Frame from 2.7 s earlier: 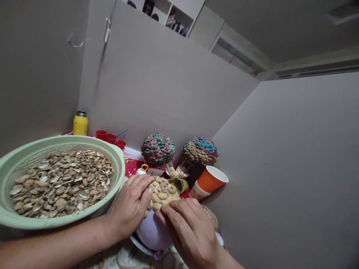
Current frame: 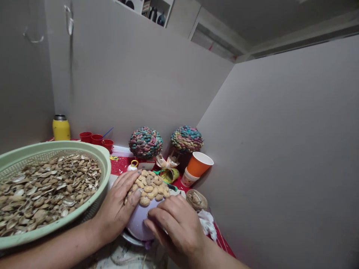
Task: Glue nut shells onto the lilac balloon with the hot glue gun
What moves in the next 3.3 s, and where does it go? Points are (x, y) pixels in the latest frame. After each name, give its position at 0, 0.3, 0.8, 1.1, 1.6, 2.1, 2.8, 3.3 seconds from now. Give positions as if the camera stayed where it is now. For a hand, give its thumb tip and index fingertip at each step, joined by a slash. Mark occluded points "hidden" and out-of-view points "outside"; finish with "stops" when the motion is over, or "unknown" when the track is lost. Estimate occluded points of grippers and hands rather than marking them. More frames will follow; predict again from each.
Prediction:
left hand: (138, 191)/(140, 175) (138, 192)/(140, 174) (140, 199)/(139, 173) (141, 198)/(140, 173) (144, 197)/(141, 173) (146, 196)/(141, 172) (145, 195)/(141, 172) (138, 188)/(140, 172)
right hand: (151, 217)/(150, 219) (152, 247)/(148, 245) (156, 194)/(157, 169) (154, 197)/(152, 172) stops

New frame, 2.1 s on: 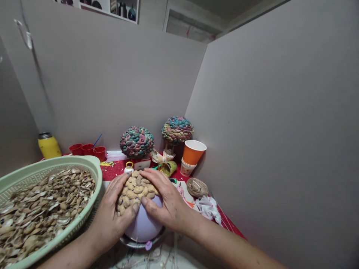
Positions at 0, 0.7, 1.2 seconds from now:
left hand: (137, 200)/(131, 176) (137, 198)/(131, 176) (127, 194)/(130, 175)

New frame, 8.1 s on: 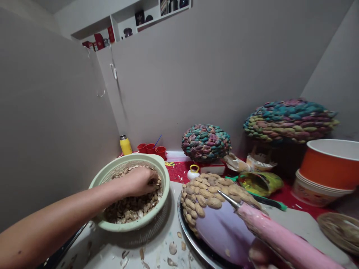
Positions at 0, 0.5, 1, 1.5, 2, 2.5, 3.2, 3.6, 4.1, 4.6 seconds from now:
pink hot glue gun: hidden hidden hidden (291, 253) (273, 265) (282, 249) outside outside outside (309, 267)
small clump of nut shells: hidden (151, 179) (193, 226) (248, 254) (242, 267) outside (202, 214) (206, 219) outside (246, 268)
left hand: (153, 189)/(156, 189) (154, 189)/(155, 183) (197, 227)/(191, 213) outside/(243, 256) outside/(231, 261) outside/(233, 256) (207, 216)/(198, 206) (210, 225)/(193, 212) outside/(244, 268) outside/(227, 250)

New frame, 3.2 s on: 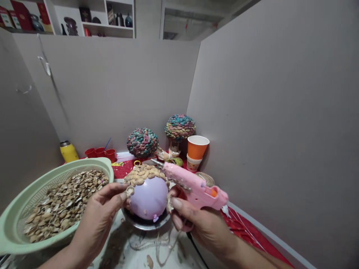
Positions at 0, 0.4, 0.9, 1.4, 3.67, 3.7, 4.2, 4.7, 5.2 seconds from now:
pink hot glue gun: (195, 187) (178, 200) (167, 200) (169, 199) (184, 206) (187, 202) (193, 186) (187, 190) (182, 193)
small clump of nut shells: (128, 194) (129, 195) (149, 218) (147, 215) (156, 225) (157, 228) (162, 226) (151, 205) (138, 187)
left hand: (130, 193)/(128, 190) (130, 198)/(122, 195) (148, 219)/(146, 215) (146, 220)/(141, 210) (156, 223)/(153, 213) (158, 226)/(152, 217) (157, 230)/(159, 234) (148, 209)/(147, 211) (138, 190)/(134, 186)
right hand: (172, 197)/(167, 202) (163, 216)/(163, 223) (152, 212)/(154, 217) (153, 211)/(158, 226) (164, 205)/(168, 215) (166, 202)/(170, 212) (174, 190)/(183, 203) unknown

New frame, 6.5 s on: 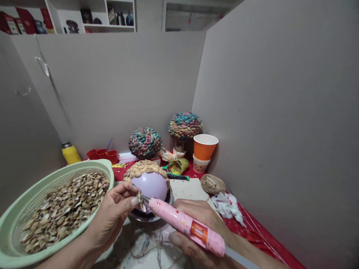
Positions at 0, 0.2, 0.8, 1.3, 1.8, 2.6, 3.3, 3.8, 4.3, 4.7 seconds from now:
small clump of nut shells: (141, 201) (141, 201) (143, 203) (142, 203) (142, 201) (140, 198) (138, 196) (137, 194) (136, 193) (135, 192)
left hand: (140, 200)/(136, 193) (140, 199)/(137, 193) (142, 202)/(138, 196) (140, 202)/(136, 195) (138, 201)/(135, 193) (137, 197)/(132, 191) (134, 195)/(129, 189) (132, 194)/(127, 188) (132, 193)/(125, 186) (132, 191)/(124, 183)
right hand: (169, 234)/(186, 238) (169, 234)/(185, 238) (169, 231)/(182, 236) (170, 230)/(184, 236) (167, 230)/(176, 234) (168, 232)/(172, 231) (167, 229)/(180, 235) (167, 229)/(178, 232) (166, 231)/(174, 230) (166, 231)/(177, 232)

